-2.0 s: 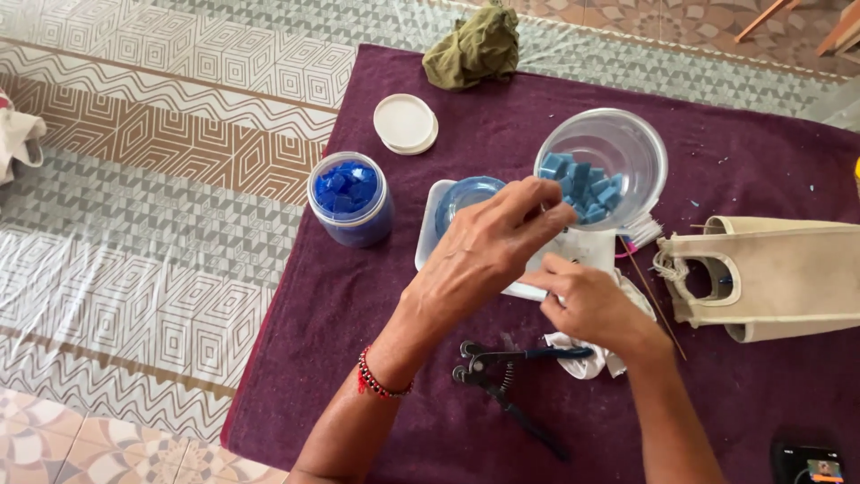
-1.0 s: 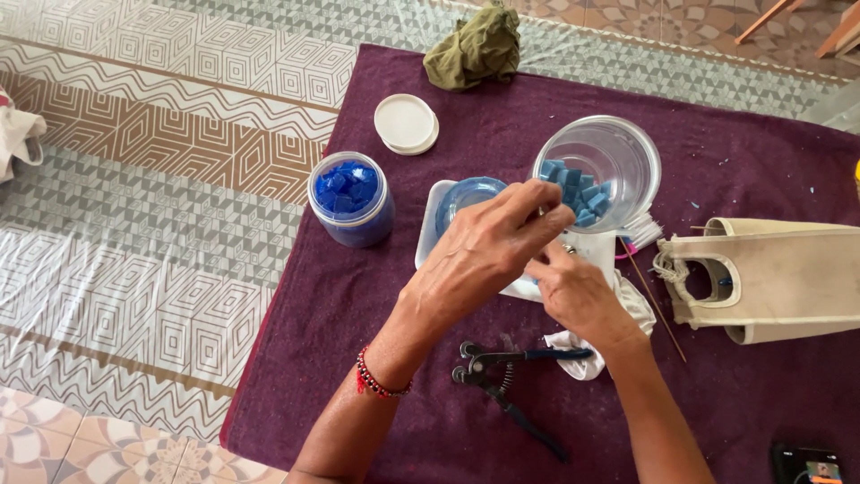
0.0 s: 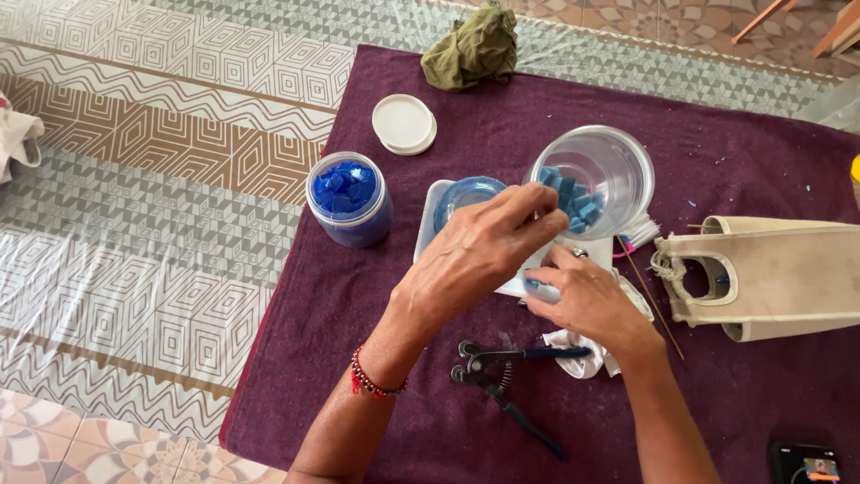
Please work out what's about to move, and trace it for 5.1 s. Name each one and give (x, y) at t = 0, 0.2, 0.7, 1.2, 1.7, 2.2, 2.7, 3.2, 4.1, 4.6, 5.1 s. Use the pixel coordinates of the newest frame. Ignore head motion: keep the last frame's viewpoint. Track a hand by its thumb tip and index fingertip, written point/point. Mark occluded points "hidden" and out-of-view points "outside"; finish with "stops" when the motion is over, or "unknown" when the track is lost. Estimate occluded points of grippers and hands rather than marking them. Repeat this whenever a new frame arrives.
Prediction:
clear plastic jar of light blue tiles: (590, 183) (590, 195) (594, 209) (601, 218) (595, 203) (589, 203) (601, 223) (586, 192) (596, 211) (605, 228) (564, 143)
small light blue tile pieces: (532, 284) (533, 287) (594, 279) (575, 278) (562, 277) (552, 276) hidden hidden (600, 277) hidden hidden
left hand: (534, 232)/(557, 226) (537, 222)/(568, 228) (547, 245)/(560, 249) (556, 254)/(570, 252) (549, 238)/(558, 244) (538, 245)/(563, 236) (554, 257)/(567, 258) (540, 239)/(553, 236) (550, 249)/(561, 249) (557, 262)/(572, 266) (531, 199)/(549, 182)
right hand: (527, 301)/(526, 279) (529, 303)/(532, 293) (593, 284)/(599, 273) (707, 231)/(699, 229) (555, 281)/(539, 260) (549, 279)/(556, 278) (648, 235)/(646, 226) (567, 275)/(565, 257) (604, 290)/(601, 284) (682, 232)/(685, 220) (656, 230)/(660, 212)

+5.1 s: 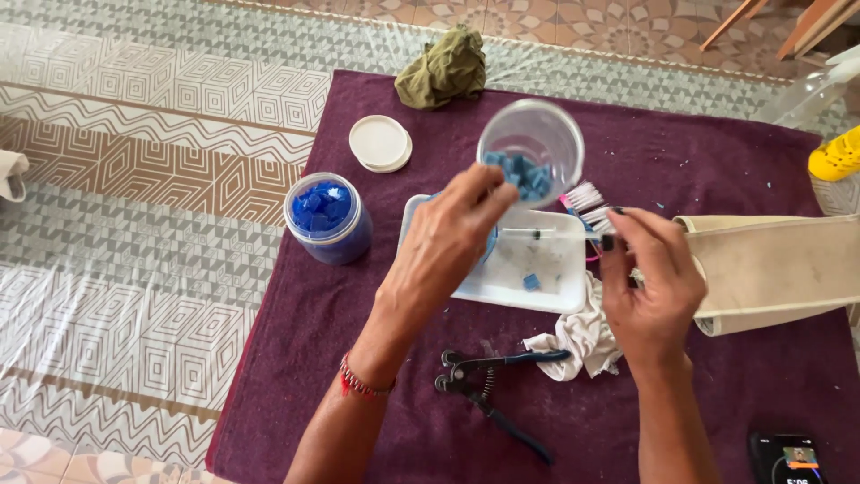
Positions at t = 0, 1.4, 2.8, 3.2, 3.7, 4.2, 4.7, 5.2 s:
plastic jar of dark blue tiles: (328, 218) (328, 218) (325, 217) (329, 236) (398, 354) stops
left hand: (496, 210)/(511, 192) (491, 195)/(521, 158) (363, 250)/(338, 221) (349, 270)/(337, 269) (391, 388)/(390, 396) (368, 374)/(380, 342) (383, 347)/(389, 331) (386, 337)/(382, 342)
right hand: (614, 233)/(615, 216) (590, 237)/(583, 211) (494, 302)/(479, 289) (472, 337)/(456, 311) (428, 330)/(412, 317) (408, 343)/(406, 321) stops

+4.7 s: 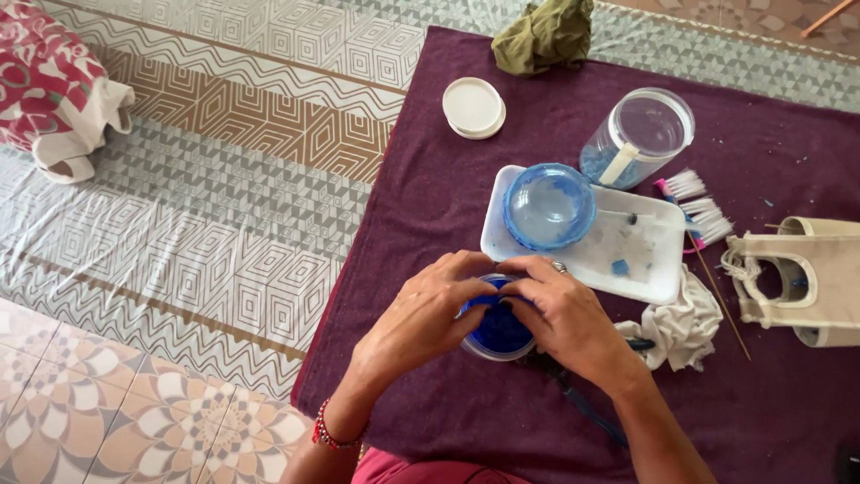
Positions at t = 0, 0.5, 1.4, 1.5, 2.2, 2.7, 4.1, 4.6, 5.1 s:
dark blue square tile: hidden hidden hidden hidden (591, 256) (590, 258) (595, 259) (615, 275) (615, 275)
left hand: (482, 311)/(490, 297) (498, 302)/(492, 306) (626, 248)/(663, 202) (636, 250)/(667, 213) (562, 234)/(584, 202) (561, 226)/(576, 201) (576, 240)/(588, 230) (597, 262)/(623, 234) (592, 251)/(613, 251)
right hand: (505, 302)/(494, 295) (517, 304)/(506, 293) (646, 249)/(637, 233) (652, 249)/(636, 240) (595, 257)/(602, 255) (604, 258)/(602, 251) (596, 263)/(604, 256) (611, 254)/(614, 244) (620, 253)/(618, 244)

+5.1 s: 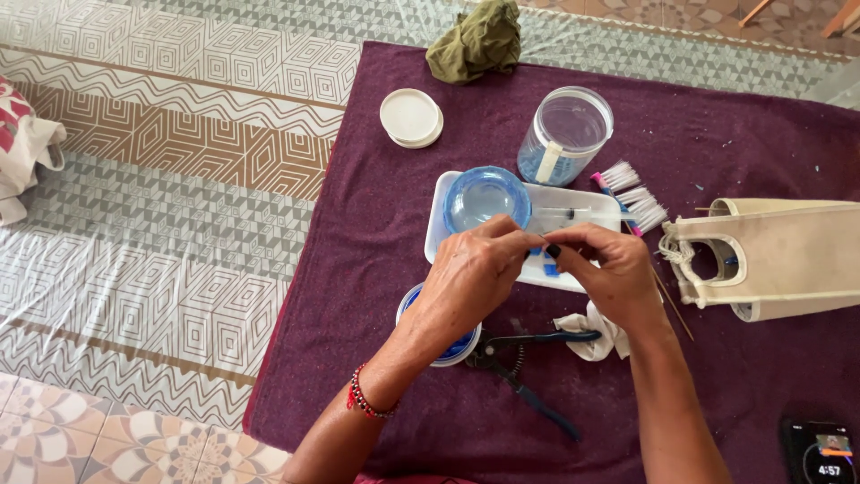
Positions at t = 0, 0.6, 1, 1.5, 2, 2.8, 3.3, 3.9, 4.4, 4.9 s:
plastic jar of dark blue tiles: (441, 327) (441, 327) (441, 327) (440, 322) (438, 332) (437, 325) (433, 328) (391, 233) (381, 216) (378, 217)
dark blue square tile: hidden (552, 240) (521, 259) (518, 250) stops
small stack of dark blue tiles: hidden hidden hidden hidden hidden hidden hidden (572, 237) (554, 241) (574, 241)
left hand: (518, 249)/(538, 247) (490, 249)/(502, 236) (433, 318)/(448, 320) (419, 313)/(458, 272) (430, 372)/(472, 284) (423, 381)/(454, 270) (426, 368)/(447, 265) (394, 281)/(393, 180) (398, 261)/(384, 158) (555, 263)/(577, 250)
right hand: (549, 248)/(547, 240) (558, 247)/(555, 232) (530, 266)/(518, 254) (441, 331)/(430, 333) (435, 328)/(423, 310) (435, 351)/(423, 328) (422, 323)/(412, 313) (556, 241)/(552, 230) (541, 247)/(535, 235) (566, 251)/(557, 231)

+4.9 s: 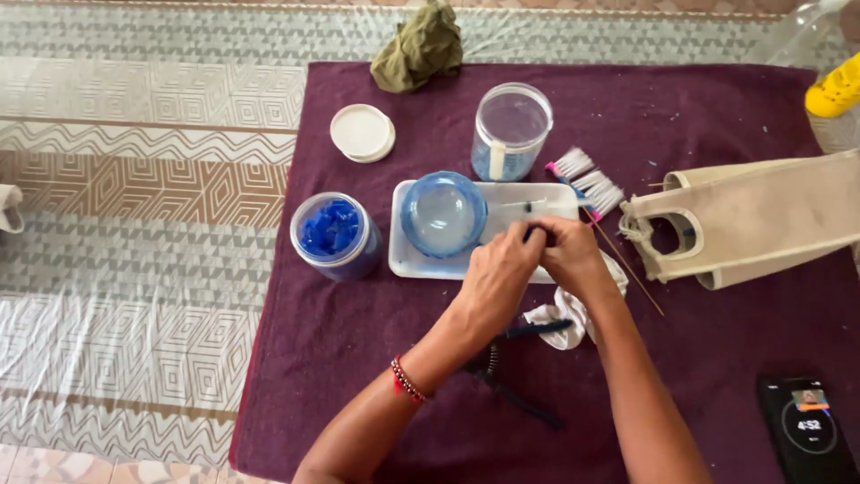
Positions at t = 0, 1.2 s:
small stack of dark blue tiles: (533, 234) (505, 260)
left hand: (517, 258)/(535, 243) (476, 287)/(483, 297)
right hand: (528, 244)/(517, 225) (526, 282)/(525, 257)

